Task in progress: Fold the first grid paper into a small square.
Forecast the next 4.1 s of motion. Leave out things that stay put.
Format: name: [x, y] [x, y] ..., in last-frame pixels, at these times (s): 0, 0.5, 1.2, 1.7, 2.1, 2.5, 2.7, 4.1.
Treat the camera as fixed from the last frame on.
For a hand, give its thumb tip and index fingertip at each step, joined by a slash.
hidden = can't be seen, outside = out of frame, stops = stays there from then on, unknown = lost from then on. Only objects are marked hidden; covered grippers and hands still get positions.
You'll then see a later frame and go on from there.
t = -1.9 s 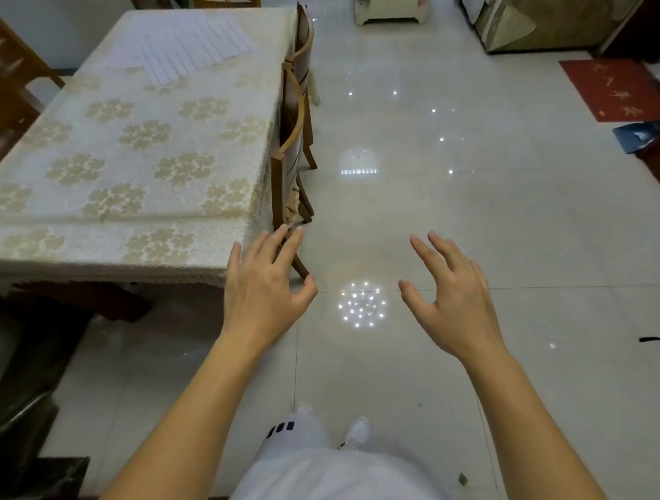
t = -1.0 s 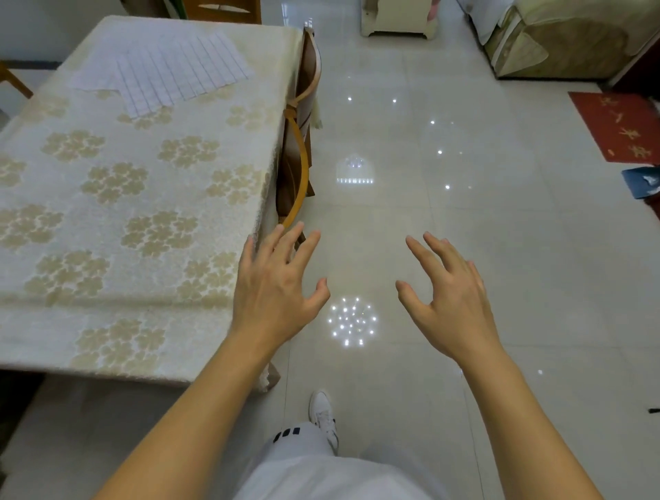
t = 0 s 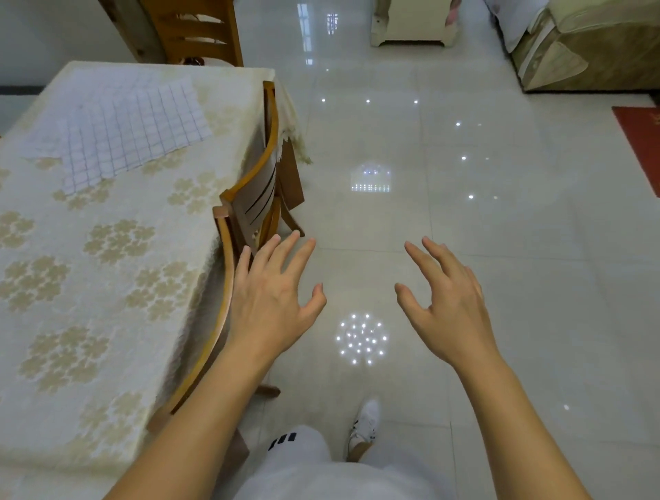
left hand: [318, 285]/[306, 240] [341, 206]/[330, 173] [308, 84]/[302, 60] [323, 50]/[315, 31] outside outside outside [199, 11]/[180, 19]
right hand: [401, 286]/[410, 245] [413, 203]/[418, 167] [363, 73]/[368, 56] [366, 53]/[369, 34] [382, 1]/outside outside outside outside

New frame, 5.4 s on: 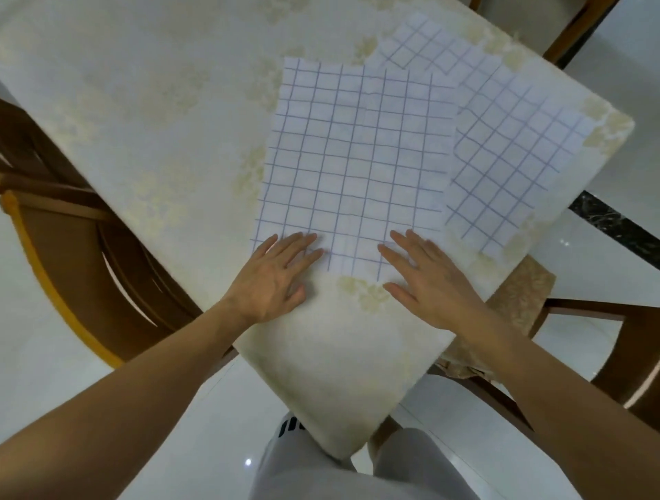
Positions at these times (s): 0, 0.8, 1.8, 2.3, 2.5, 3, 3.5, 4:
white grid paper sheet: [356, 167] [359, 179] [349, 200] [347, 250] [341, 277] [336, 246] [341, 256] [335, 249]
left hand: [304, 290]/[318, 252] [306, 276]/[315, 246] [308, 293]/[319, 268] [300, 375]/[317, 340] [295, 412]/[313, 366] [266, 287]/[280, 247] [276, 207]/[289, 187] [300, 228]/[303, 202]
right hand: [389, 283]/[387, 249] [368, 275]/[361, 253] [368, 314]/[373, 271] [420, 360]/[404, 330] [454, 389]/[420, 356] [417, 274]/[401, 235] [395, 206]/[386, 179] [381, 215]/[392, 195]

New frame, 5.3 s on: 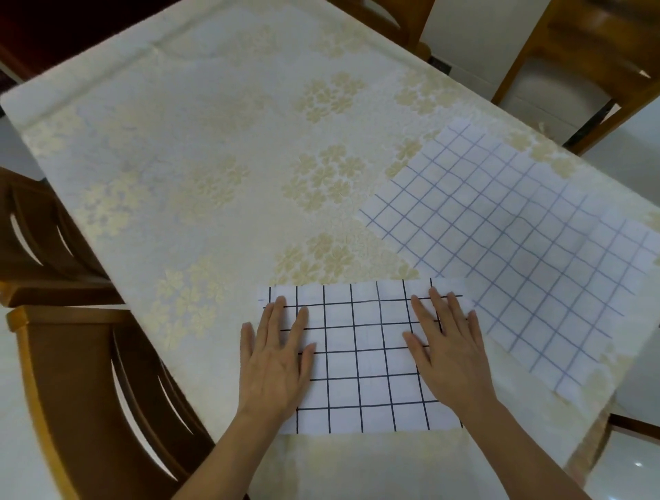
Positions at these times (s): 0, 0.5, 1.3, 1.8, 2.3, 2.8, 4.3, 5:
white grid paper sheet: [361, 357] [357, 355] [358, 354] [361, 356] [359, 355] [357, 368] [336, 355] [348, 400]
left hand: [309, 343]/[299, 313] [304, 333]/[288, 301] [318, 353]/[306, 312] [326, 391]/[313, 346] [321, 392]/[305, 348] [261, 399]/[244, 375] [229, 391]/[217, 372] [294, 440]/[294, 414]
right hand: [412, 335]/[421, 301] [403, 335]/[412, 301] [407, 343]/[422, 303] [420, 394]/[439, 346] [425, 397]/[448, 349] [340, 356]/[327, 324] [249, 344]/[226, 348] [330, 345]/[288, 354]

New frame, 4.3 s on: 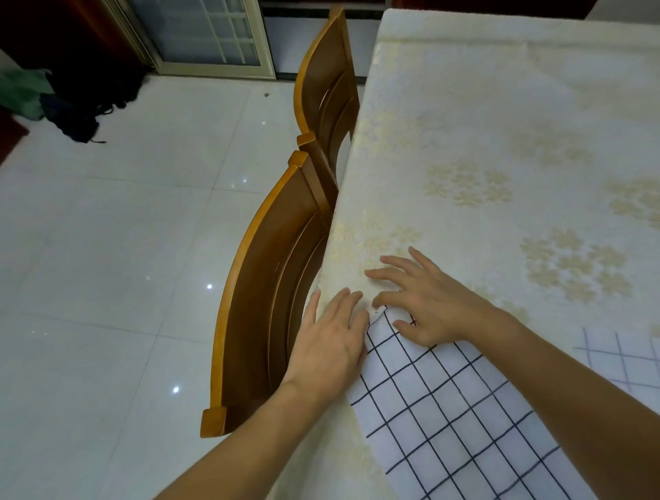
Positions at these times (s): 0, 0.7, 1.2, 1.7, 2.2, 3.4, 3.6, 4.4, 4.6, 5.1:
white grid paper sheet: [459, 418] [471, 478] [446, 464] [450, 463] stops
left hand: [357, 339]/[358, 317] [412, 451]/[423, 430] outside outside [430, 492]/[445, 438] [429, 482]/[452, 426] [422, 474]/[444, 418] [458, 405]/[479, 385] [484, 396]/[494, 381] [495, 407]/[502, 388]
right hand: [395, 325]/[375, 307] [482, 413]/[445, 378] outside/[488, 465] outside/[490, 468] [453, 414]/[468, 372] [436, 494]/[494, 489] [429, 493]/[488, 488] outside/[534, 473] [530, 466]/[541, 446] [528, 447]/[527, 452]

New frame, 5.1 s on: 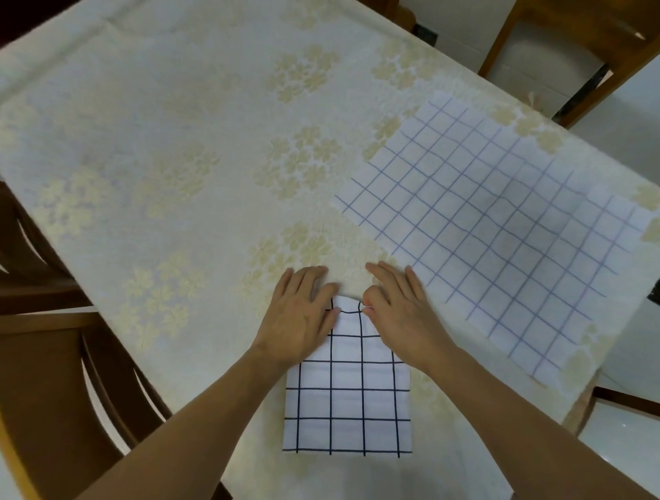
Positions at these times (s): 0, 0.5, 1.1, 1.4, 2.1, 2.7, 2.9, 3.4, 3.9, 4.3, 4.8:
white grid paper sheet: [348, 373] [354, 376] [362, 417] [358, 411] [355, 412] [355, 413] [356, 415] [357, 418] [358, 415] [360, 415] [362, 432]
left hand: [333, 308]/[330, 289] [338, 310]/[336, 303] [336, 431]/[348, 416] [341, 481]/[344, 456] [349, 411]/[344, 364] [334, 421]/[316, 368] [335, 421]/[315, 369] [331, 428]/[311, 376] [296, 419]/[291, 419] [305, 422]/[298, 420] [294, 430]/[292, 448]
right hand: [369, 307]/[376, 307] [366, 318]/[362, 291] [385, 433]/[367, 400] [384, 472]/[370, 432] [363, 407]/[372, 362] [374, 419]/[399, 364] [373, 421]/[399, 365] [383, 428]/[406, 372] [409, 402]/[426, 403] [396, 394]/[405, 410] [410, 419]/[414, 421]

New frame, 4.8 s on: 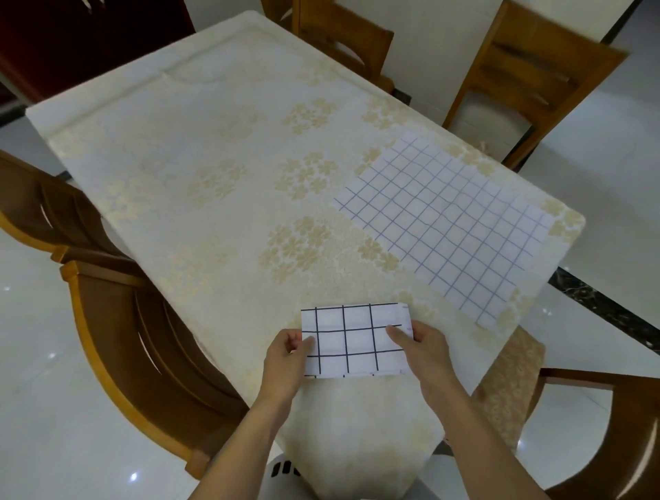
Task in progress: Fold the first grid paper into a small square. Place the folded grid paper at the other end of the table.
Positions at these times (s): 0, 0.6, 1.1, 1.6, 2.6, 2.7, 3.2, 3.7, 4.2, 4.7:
white grid paper sheet: [355, 340] [373, 354] [371, 431] outside outside outside outside outside outside outside
left hand: [308, 340]/[307, 349] [302, 336]/[314, 365] [283, 453]/[311, 471] outside outside outside outside outside outside outside
right hand: [387, 330]/[390, 337] [436, 322]/[432, 328] [431, 370]/[427, 365] outside outside outside outside outside outside outside

